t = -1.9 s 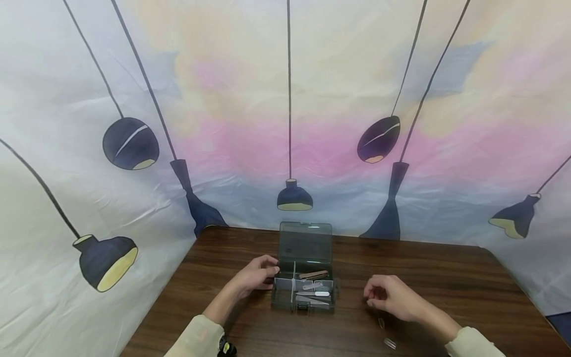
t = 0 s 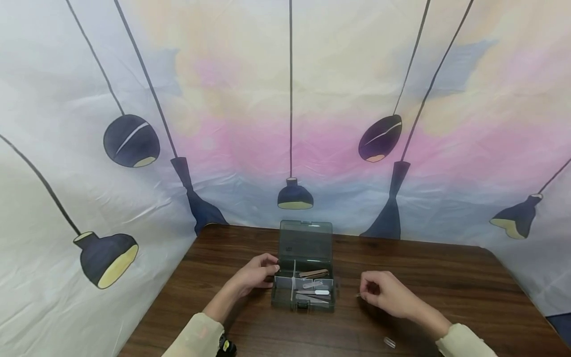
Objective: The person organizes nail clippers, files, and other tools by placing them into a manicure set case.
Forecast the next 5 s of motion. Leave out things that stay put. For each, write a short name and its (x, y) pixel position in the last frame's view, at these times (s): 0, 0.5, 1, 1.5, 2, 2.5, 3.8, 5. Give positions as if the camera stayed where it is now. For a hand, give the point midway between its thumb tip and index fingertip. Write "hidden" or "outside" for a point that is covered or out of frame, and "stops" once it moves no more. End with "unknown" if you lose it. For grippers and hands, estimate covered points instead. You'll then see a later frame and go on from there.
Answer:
small clear plastic cap: (358, 296) (324, 273) (301, 269) (289, 269) (288, 270) (290, 273) hidden hidden
right hand: (356, 296) (320, 276) (297, 270) (285, 270) (285, 271) (286, 272) (342, 290) (382, 340)

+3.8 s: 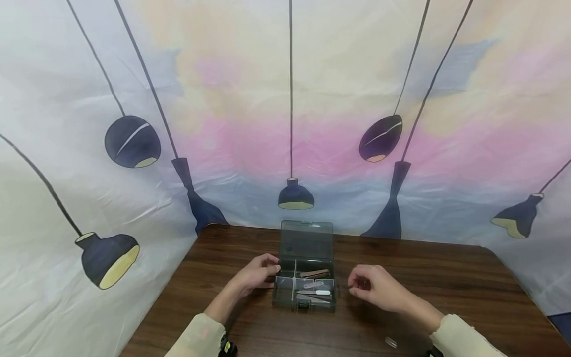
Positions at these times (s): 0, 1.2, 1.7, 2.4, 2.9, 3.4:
small clear plastic cap: (391, 342) (389, 341) (366, 325) (337, 304) (300, 278) (284, 272)
right hand: (343, 290) (383, 341) (380, 343) (332, 303) (294, 280) (278, 274)

